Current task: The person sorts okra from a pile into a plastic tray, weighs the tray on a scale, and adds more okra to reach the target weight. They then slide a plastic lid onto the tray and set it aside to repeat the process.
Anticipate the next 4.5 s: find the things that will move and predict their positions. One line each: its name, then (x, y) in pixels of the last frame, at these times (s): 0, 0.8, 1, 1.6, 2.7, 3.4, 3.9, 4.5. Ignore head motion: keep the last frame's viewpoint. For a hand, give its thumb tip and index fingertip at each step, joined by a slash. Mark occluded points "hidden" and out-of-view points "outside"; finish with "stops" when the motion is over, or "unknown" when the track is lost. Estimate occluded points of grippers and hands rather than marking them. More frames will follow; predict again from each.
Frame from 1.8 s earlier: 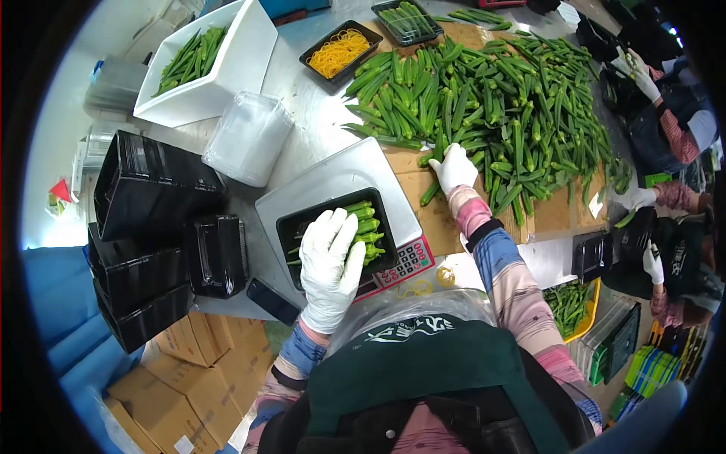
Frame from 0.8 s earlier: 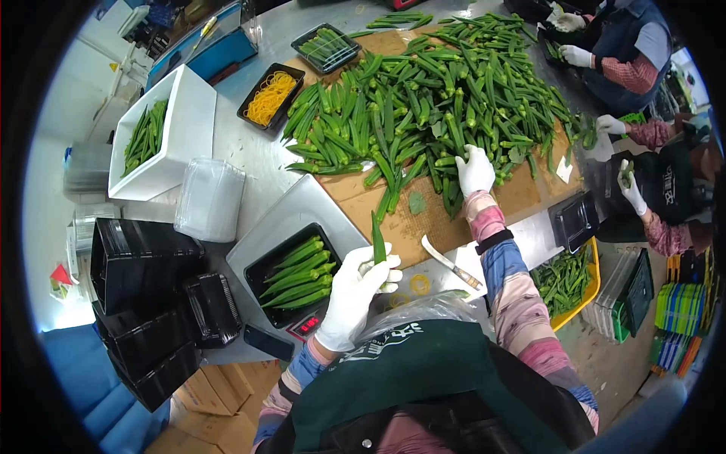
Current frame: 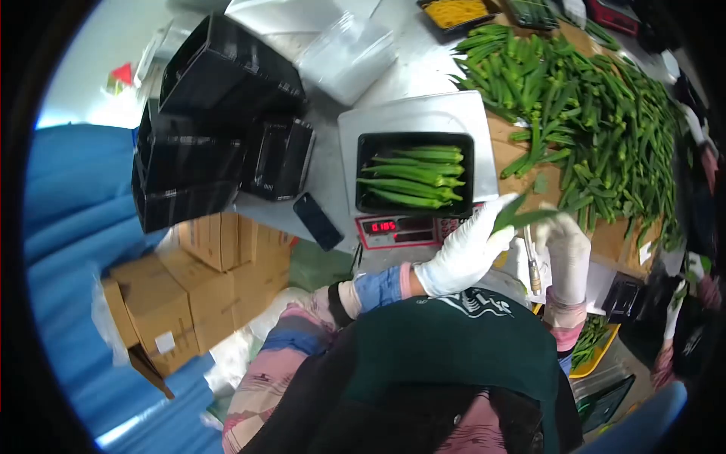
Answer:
green okra pod: hidden hidden hidden hidden hidden (530, 173) (524, 206) (524, 205)
left hand: (509, 240)/(511, 197) (397, 214)/(352, 176) (397, 207)/(356, 167) (426, 199)/(403, 155) (260, 161)/(238, 147) (313, 77)/(314, 66) (308, 62)/(304, 59) (351, 76)/(352, 74)
right hand: (555, 225)/(543, 210) (440, 150)/(440, 134) (586, 141)/(587, 139) (617, 171)/(605, 158) (503, 173)/(500, 161) (534, 192)/(539, 187) (528, 224)/(532, 221) (528, 225)/(533, 222)

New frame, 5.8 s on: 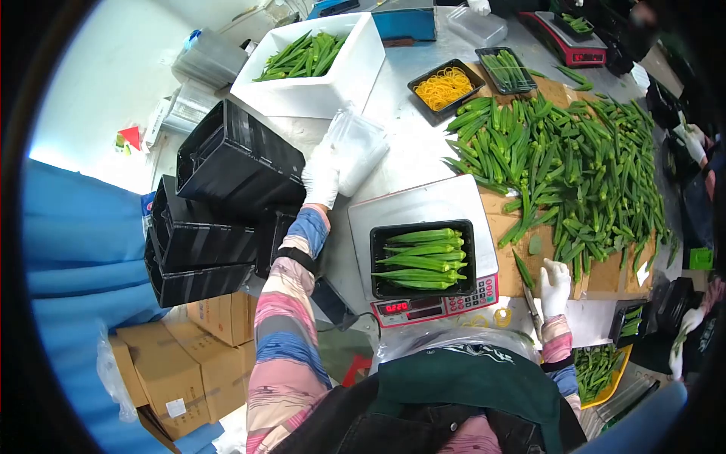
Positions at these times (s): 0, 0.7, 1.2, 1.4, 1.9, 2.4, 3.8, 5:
clear plastic lid: (352, 148) (430, 274) (423, 254) (422, 254) (422, 255) (427, 251) (431, 251) (432, 256)
left hand: (333, 151)/(329, 143) (388, 271)/(372, 241) (376, 233)/(377, 217) (378, 232)/(380, 218) (372, 292)/(374, 280) (381, 291)/(382, 281) (366, 230)/(360, 218) (372, 238)/(379, 237)
right hand: (541, 271)/(546, 261) (475, 257)/(482, 225) (464, 237)/(468, 213) (465, 236)/(467, 215) (480, 280)/(474, 271) (485, 272)/(477, 268) (468, 204)/(475, 190) (490, 270)/(482, 268)

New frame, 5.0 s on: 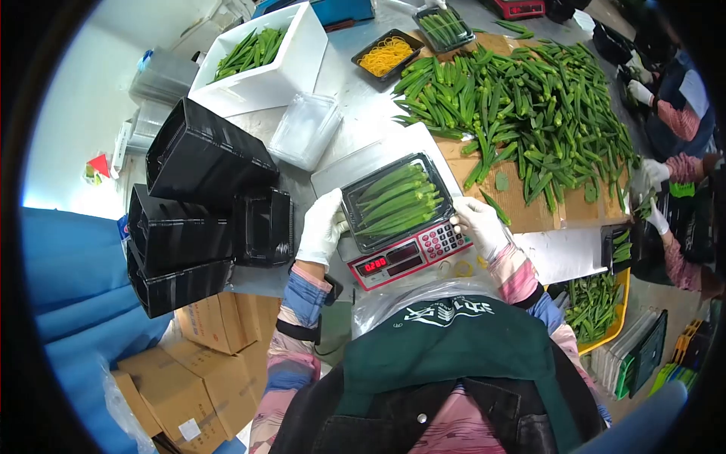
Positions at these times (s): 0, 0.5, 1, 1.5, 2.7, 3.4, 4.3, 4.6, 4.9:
black plastic tray of okra: (397, 203) (396, 202) (397, 203) (395, 197) (394, 202) (394, 203) (395, 216) (443, 245) (433, 246)
clear plastic lid: (397, 202) (396, 200) (397, 201) (395, 196) (394, 202) (394, 201) (397, 217) (442, 247) (430, 250)
yellow rubber band: hidden hidden hidden hidden hidden (487, 258) (475, 222) (486, 209) (499, 191)
left hand: (335, 193)/(342, 193) (339, 208)/(347, 205) (362, 255)/(364, 242) (353, 243)/(358, 227) (336, 186)/(340, 187) (356, 175)/(356, 168) (365, 220)/(376, 208) (414, 264)/(420, 225) (416, 260)/(434, 228)
right hand: (457, 203)/(450, 204) (456, 205)/(447, 202) (456, 204)/(447, 200) (454, 204)/(446, 199) (423, 149)/(419, 157) (492, 255)/(496, 251) (480, 225)/(478, 221) (462, 215)/(450, 200) (470, 219)/(461, 220)

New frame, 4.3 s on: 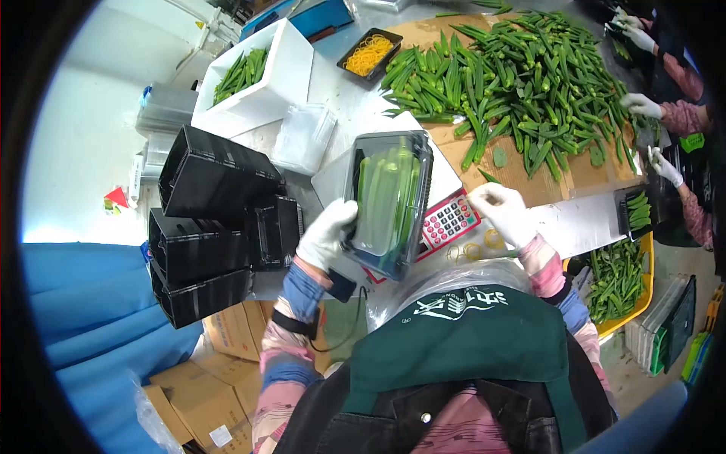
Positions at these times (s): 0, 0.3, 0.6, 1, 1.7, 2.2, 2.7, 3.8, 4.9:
black plastic tray of okra: (386, 204) (432, 225) (422, 227) (479, 230) (410, 155) (434, 56) (430, 22) stops
clear plastic lid: (388, 204) (432, 228) (419, 232) (479, 230) (410, 154) (434, 54) (430, 20) stops
yellow rubber band: (467, 200) (471, 183) (476, 161) (483, 120) (414, 158) hidden hidden hidden hidden
green okra pod: hidden hidden hidden hidden hidden hidden hidden (502, 98) (543, 248)
left hand: (354, 210)/(366, 198) (398, 245)/(407, 209) (394, 239)/(416, 208) (462, 219)/(472, 180) (380, 158)/(386, 145) (304, 120)/(297, 112) (310, 142)/(309, 145) (365, 164)/(369, 142) (512, 205)/(516, 193)
right hand: (472, 201)/(471, 198) (451, 193)/(439, 181) (458, 196)/(450, 198) (501, 121)/(475, 109) (501, 174)/(498, 127) (445, 49)/(443, 54) (473, 71)/(471, 76) (502, 121)/(510, 118) (583, 124)/(586, 119)

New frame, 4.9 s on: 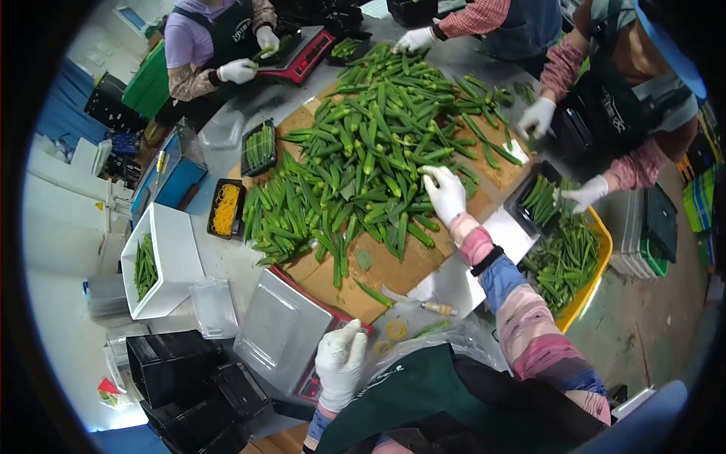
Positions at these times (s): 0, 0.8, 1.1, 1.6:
green okra pod: hidden (379, 164) (375, 210) (385, 247)
left hand: (360, 336)/(355, 327) (362, 300)/(355, 287) (272, 317)/(260, 306) (149, 369)/(139, 364)
right hand: (424, 179)/(425, 171) (390, 182)/(378, 158) (390, 231)/(373, 219) (399, 265)/(387, 254)

